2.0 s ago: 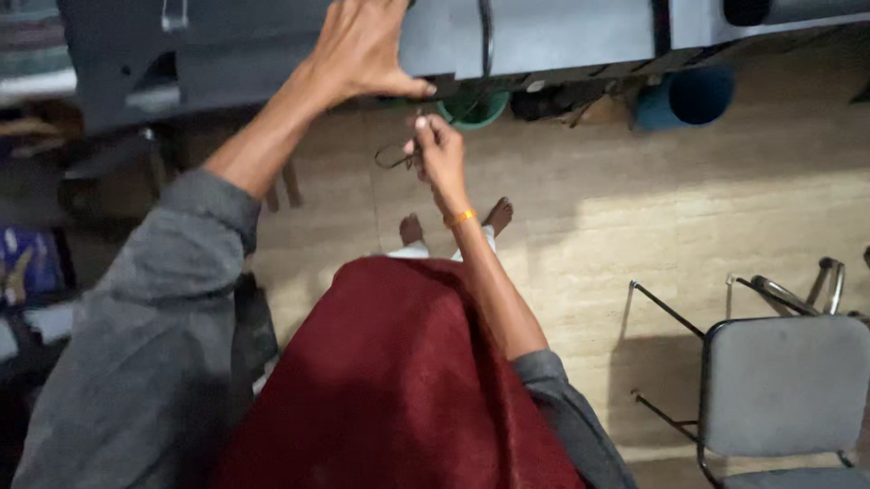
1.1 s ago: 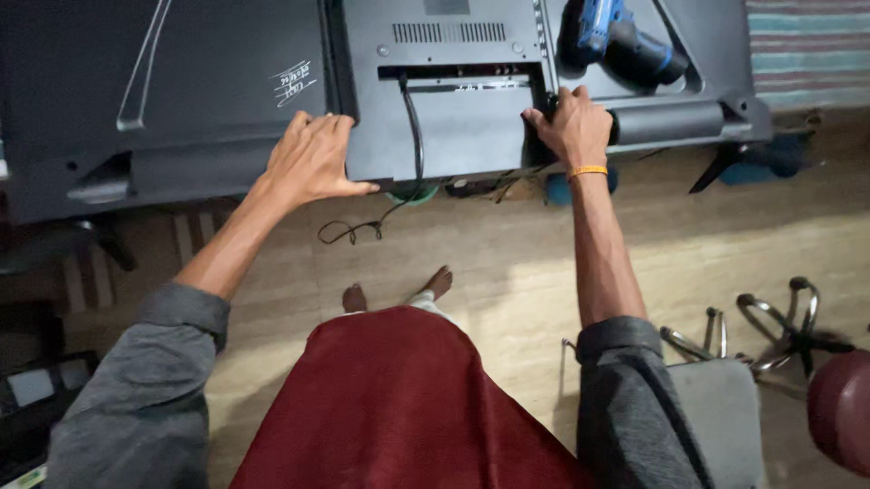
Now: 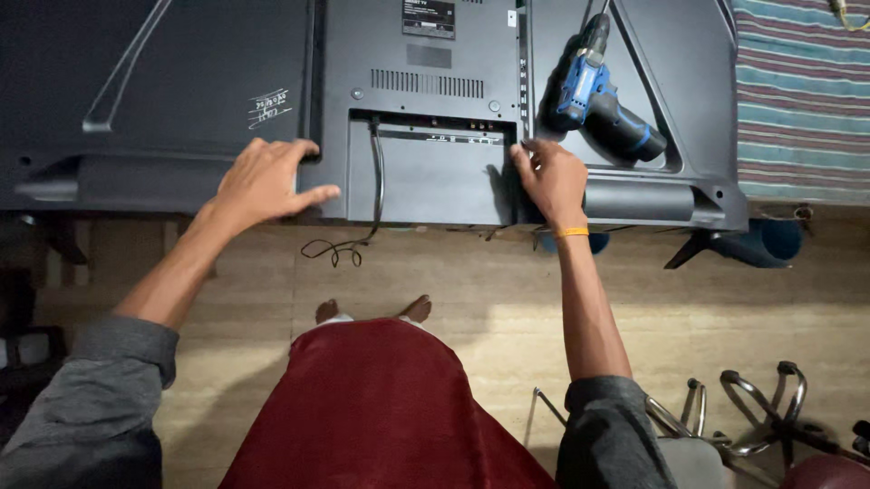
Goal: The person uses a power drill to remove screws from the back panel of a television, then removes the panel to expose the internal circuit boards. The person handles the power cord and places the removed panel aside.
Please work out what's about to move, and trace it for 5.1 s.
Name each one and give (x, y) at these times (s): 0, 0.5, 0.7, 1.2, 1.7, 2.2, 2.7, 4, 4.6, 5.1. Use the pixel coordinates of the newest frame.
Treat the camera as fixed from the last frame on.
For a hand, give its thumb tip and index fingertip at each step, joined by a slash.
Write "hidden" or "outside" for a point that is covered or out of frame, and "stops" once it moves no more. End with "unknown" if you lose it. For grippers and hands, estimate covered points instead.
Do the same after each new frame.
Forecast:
small yellow and black screwdriver: (531, 158) (604, 137) (599, 143) (586, 158) (586, 158) (586, 158) (586, 158) (586, 158) (570, 161) (557, 164)
left hand: (336, 198)/(309, 152) (343, 173)/(291, 132) (354, 164)/(293, 116) (350, 142)/(302, 103) (350, 136)/(307, 101) (346, 138)/(304, 102) (345, 140)/(303, 101) (325, 260)/(297, 172) (322, 254)/(297, 170) (314, 247)/(294, 157)
right hand: (518, 151)/(529, 149) (601, 114)/(598, 121) (588, 142)/(587, 134) (512, 163)/(541, 133) (506, 144)/(519, 122) (507, 148)/(519, 124) (508, 151)/(522, 129) (525, 244)/(530, 179) (572, 164)/(577, 161) (564, 163)/(564, 157)

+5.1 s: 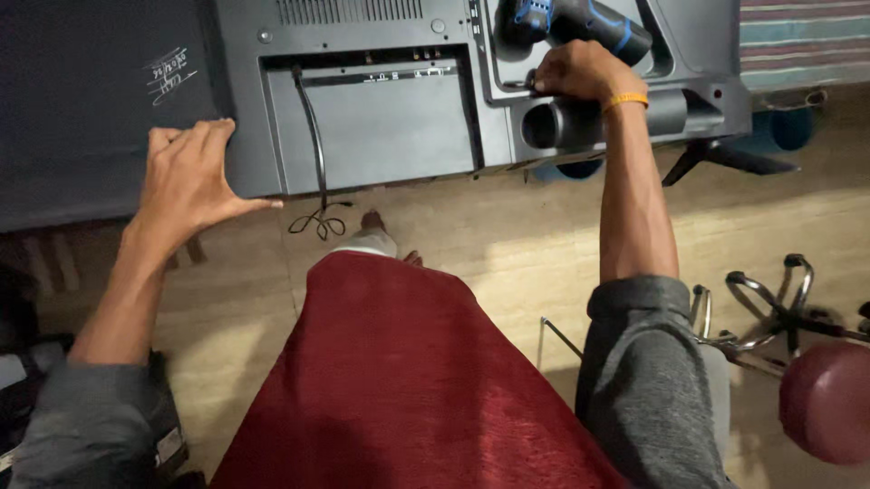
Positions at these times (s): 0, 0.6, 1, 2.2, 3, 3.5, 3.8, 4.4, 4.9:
dark grey plastic TV back cover: (364, 75) (364, 75) (364, 75) (364, 75) (364, 75) (364, 75) (373, 66) (366, 43) (366, 31)
small yellow and black screwdriver: (533, 84) (507, 184) (480, 194) (493, 217) (479, 204) (474, 206) (485, 196) (491, 193) (501, 184)
left hand: (276, 222)/(229, 125) (263, 212)/(217, 120) (256, 209)/(206, 120) (257, 207)/(209, 120) (267, 204)/(221, 116) (268, 207)/(224, 119) (273, 207)/(229, 121) (277, 196)/(240, 128) (296, 95)/(217, 56)
right hand: (540, 81)/(540, 75) (505, 188)/(501, 181) (478, 201)/(473, 194) (491, 216)/(484, 216) (493, 163)/(482, 164) (492, 172)/(480, 165) (504, 156)/(499, 172) (504, 157)/(495, 164) (512, 154)/(500, 159)

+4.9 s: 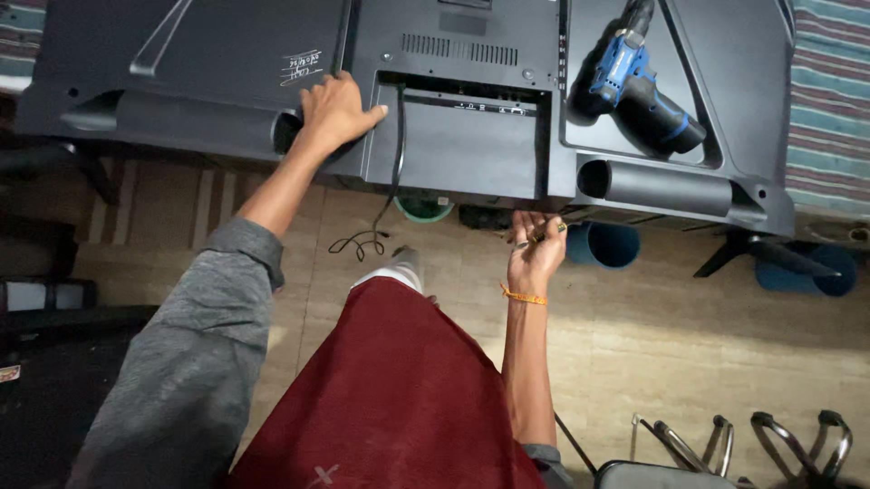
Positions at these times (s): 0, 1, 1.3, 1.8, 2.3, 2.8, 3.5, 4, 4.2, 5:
dark grey plastic TV back cover: (459, 82) (456, 68) (456, 63) (454, 58) (404, 61) (265, 3) (268, 0) (273, 18) (264, 22) (251, 48)
small yellow and black screwdriver: (544, 234) (540, 231) (538, 232) (533, 241) (516, 253) (440, 161) (406, 128) (563, 123) (631, 108) (662, 85)
left hand: (390, 115)/(339, 71) (374, 99)/(342, 69) (376, 101)/(342, 60) (372, 111)/(339, 70) (312, 123)/(270, 76) (170, 70)/(114, 28) (188, 17)/outside (181, 69)/(134, 30) (190, 80)/(144, 57) (167, 117)/(154, 110)
right hand: (560, 210)/(548, 211) (546, 211)/(543, 210) (541, 211)/(539, 213) (540, 224)/(535, 217) (512, 240)/(504, 233) (424, 165)/(420, 168) (394, 131)/(393, 132) (553, 131)/(549, 126) (618, 114)/(616, 109) (659, 92)/(662, 74)

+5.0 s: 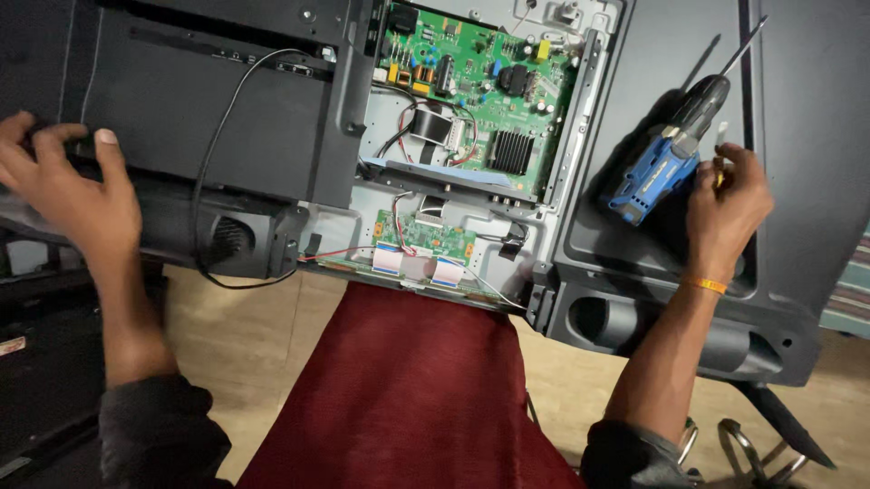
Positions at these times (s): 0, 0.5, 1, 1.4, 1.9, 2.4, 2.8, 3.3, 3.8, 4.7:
dark grey plastic TV back cover: (204, 68) (209, 75) (211, 76) (208, 88) (213, 92) (212, 97) (210, 94) (214, 90) (213, 84) (223, 93)
small yellow and black screwdriver: (718, 170) (710, 180) (712, 193) stops
left hand: (105, 165)/(89, 156) (102, 169)/(87, 161) (101, 177)/(85, 167) (97, 183)/(85, 171) (94, 192)/(83, 174) (93, 193)/(80, 176) (89, 191)/(78, 177) (93, 190)/(81, 174) (93, 188)/(79, 171) (86, 206)/(94, 202)
right hand: (712, 172)/(723, 150) (728, 196)/(726, 171) (512, 182)/(522, 151) (450, 170)/(483, 138) (403, 189)/(426, 143) (399, 192)/(423, 143) (461, 169)/(478, 152) (594, 168)/(591, 166) (579, 166)/(574, 162) (550, 176)/(570, 159)

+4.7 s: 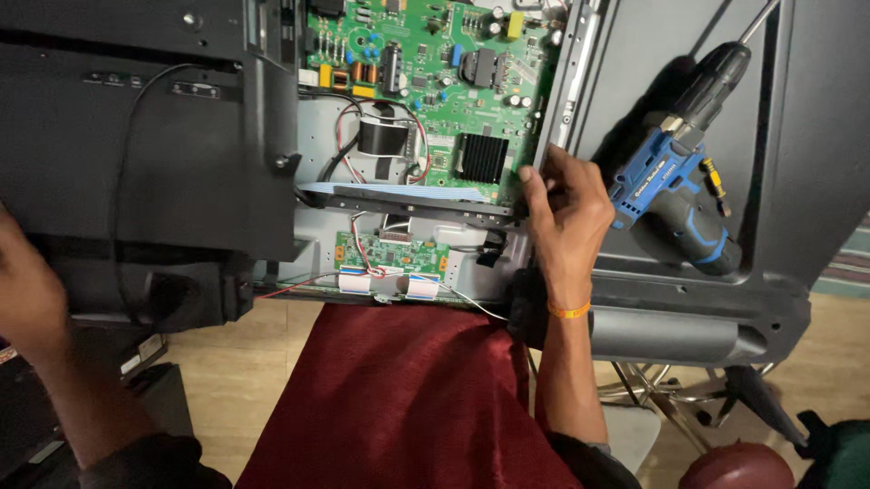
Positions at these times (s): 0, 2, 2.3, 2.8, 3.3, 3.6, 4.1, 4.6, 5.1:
dark grey plastic TV back cover: (129, 95) (117, 91) (6, 136) (6, 136) (42, 165) (33, 169) (44, 104) outside outside
black power cord: (117, 265) (117, 265) (117, 265) (144, 229) (178, 240) (182, 235) (169, 238) (239, 305) (260, 434)
left hand: (10, 243)/(20, 234) (21, 205)/(4, 192) (32, 157)/outside (175, 242)/(101, 218) (173, 273)/(158, 228) (184, 273)/(172, 227) (158, 282)/(157, 221) (209, 355)/(213, 293) outside/(245, 437)
right hand: (529, 171)/(553, 148) (681, 246)/(716, 217) (607, 229)/(623, 210) (356, 231)/(346, 188) (308, 242)/(308, 191) (270, 189)/(280, 184) (263, 154)/(279, 137) (286, 222)/(305, 152) (380, 413)/(439, 363)

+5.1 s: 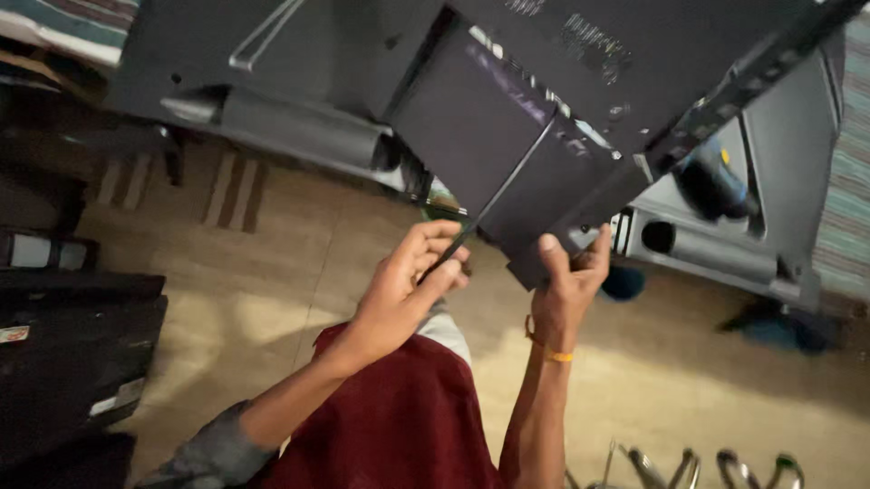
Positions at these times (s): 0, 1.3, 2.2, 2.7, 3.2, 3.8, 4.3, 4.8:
dark grey plastic TV back cover: (571, 75) (604, 166) (610, 159) (540, 70) (589, 37) (543, 15) outside (443, 30)
black power cord: (446, 254) (508, 262) (436, 111) stops
left hand: (454, 265)/(457, 227) (520, 279)/(509, 271) (436, 221)/(413, 200) (397, 137)/(418, 134) (454, 16)/(458, 2) (444, 10)/(446, 13) (365, 37)/(377, 29) (322, 86)/(329, 80)
right hand: (545, 240)/(587, 206) (591, 269)/(598, 228) (573, 284)/(590, 236) (591, 220)/(603, 173) outside (625, 89)/(593, 99) (514, 191)/(511, 182) (581, 151)/(580, 132)

